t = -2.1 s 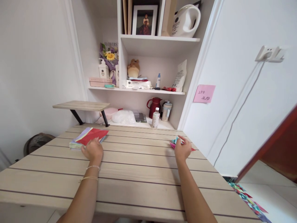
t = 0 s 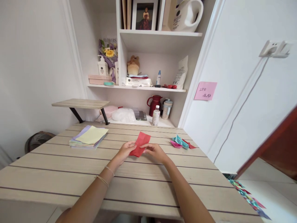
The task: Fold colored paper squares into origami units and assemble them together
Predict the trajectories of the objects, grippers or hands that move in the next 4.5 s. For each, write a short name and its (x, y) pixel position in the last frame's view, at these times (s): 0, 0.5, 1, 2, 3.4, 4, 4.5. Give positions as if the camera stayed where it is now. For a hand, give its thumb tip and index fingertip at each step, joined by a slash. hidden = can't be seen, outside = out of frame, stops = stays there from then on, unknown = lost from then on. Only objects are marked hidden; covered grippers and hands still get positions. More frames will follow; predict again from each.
red origami paper: (141, 144) (142, 141) (138, 140) (140, 145) (141, 147) (140, 152) (141, 146)
left hand: (137, 146)/(138, 143) (140, 147)/(140, 144) (139, 148)/(140, 149) (140, 149)/(134, 137) (139, 148)/(140, 142) (137, 150)/(141, 146) (139, 149)/(139, 144)
right hand: (144, 152)/(141, 149) (145, 147)/(146, 141) (146, 145)/(143, 141) (144, 146)/(145, 143) (143, 146)/(143, 142) (145, 151)/(139, 147) (146, 148)/(144, 145)

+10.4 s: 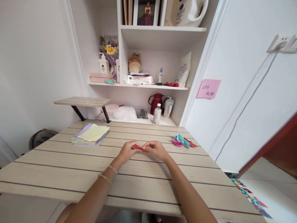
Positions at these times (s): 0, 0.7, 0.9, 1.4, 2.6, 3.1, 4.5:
left hand: (142, 151)/(141, 150) (142, 152)/(141, 140) (141, 148)/(139, 138) (141, 145)/(140, 144) (140, 143)/(140, 141) (142, 148)/(140, 140) (141, 147)/(141, 141)
right hand: (144, 149)/(143, 149) (147, 151)/(143, 147) (148, 147)/(146, 144) (147, 147)/(146, 145) (145, 145)/(143, 142) (144, 148)/(142, 140) (146, 144)/(144, 142)

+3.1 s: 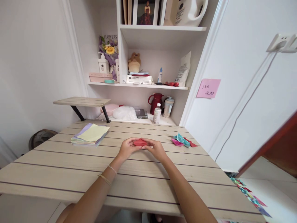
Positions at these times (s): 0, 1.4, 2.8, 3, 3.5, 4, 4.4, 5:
red origami paper: (140, 142) (141, 142) (143, 145) (143, 145) (141, 151) (143, 142) (142, 142) (141, 147)
left hand: (141, 148)/(139, 140) (141, 147)/(141, 141) (141, 145)/(143, 146) (141, 145)/(143, 144) (140, 145)/(142, 146) (140, 145)/(141, 142) stops
right hand: (144, 148)/(142, 140) (146, 144)/(144, 142) (146, 146)/(143, 145) (146, 147)/(144, 141) (145, 151)/(142, 148) (146, 145)/(144, 143) (146, 143)/(144, 140) (144, 145)/(143, 142)

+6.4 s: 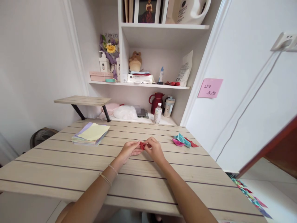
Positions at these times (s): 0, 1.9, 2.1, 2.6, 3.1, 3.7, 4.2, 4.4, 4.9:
left hand: (140, 144)/(141, 145) (139, 142)/(138, 141) (139, 144)/(138, 142) (139, 145)/(141, 146) (139, 144)/(140, 146) (139, 144)/(139, 145) (137, 142)/(138, 137) (140, 144)/(141, 139) (140, 144)/(139, 142)

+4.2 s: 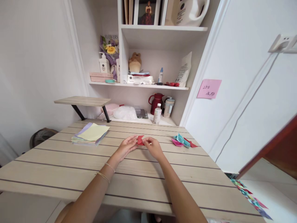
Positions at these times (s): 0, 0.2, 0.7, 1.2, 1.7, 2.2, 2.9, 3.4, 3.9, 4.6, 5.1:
red origami paper: (140, 141) (140, 142) (138, 142) (135, 139) (138, 141) (140, 147) (140, 143) (139, 146) (139, 145) stops
left hand: (137, 142)/(138, 137) (139, 144)/(140, 140) (139, 144)/(139, 142) (137, 142)/(137, 141) (135, 140)/(137, 138) (140, 146)/(138, 137) (139, 145)/(139, 141) (139, 147)/(138, 140) (139, 146)/(136, 139) (135, 140)/(136, 136) (136, 142)/(136, 137)
right hand: (144, 142)/(142, 143) (144, 143)/(142, 144) (142, 143)/(141, 144) (138, 146)/(140, 141) (142, 145)/(142, 138) (143, 145)/(141, 144) (141, 148)/(140, 146) (144, 146)/(142, 145) (142, 146)/(140, 147) stops

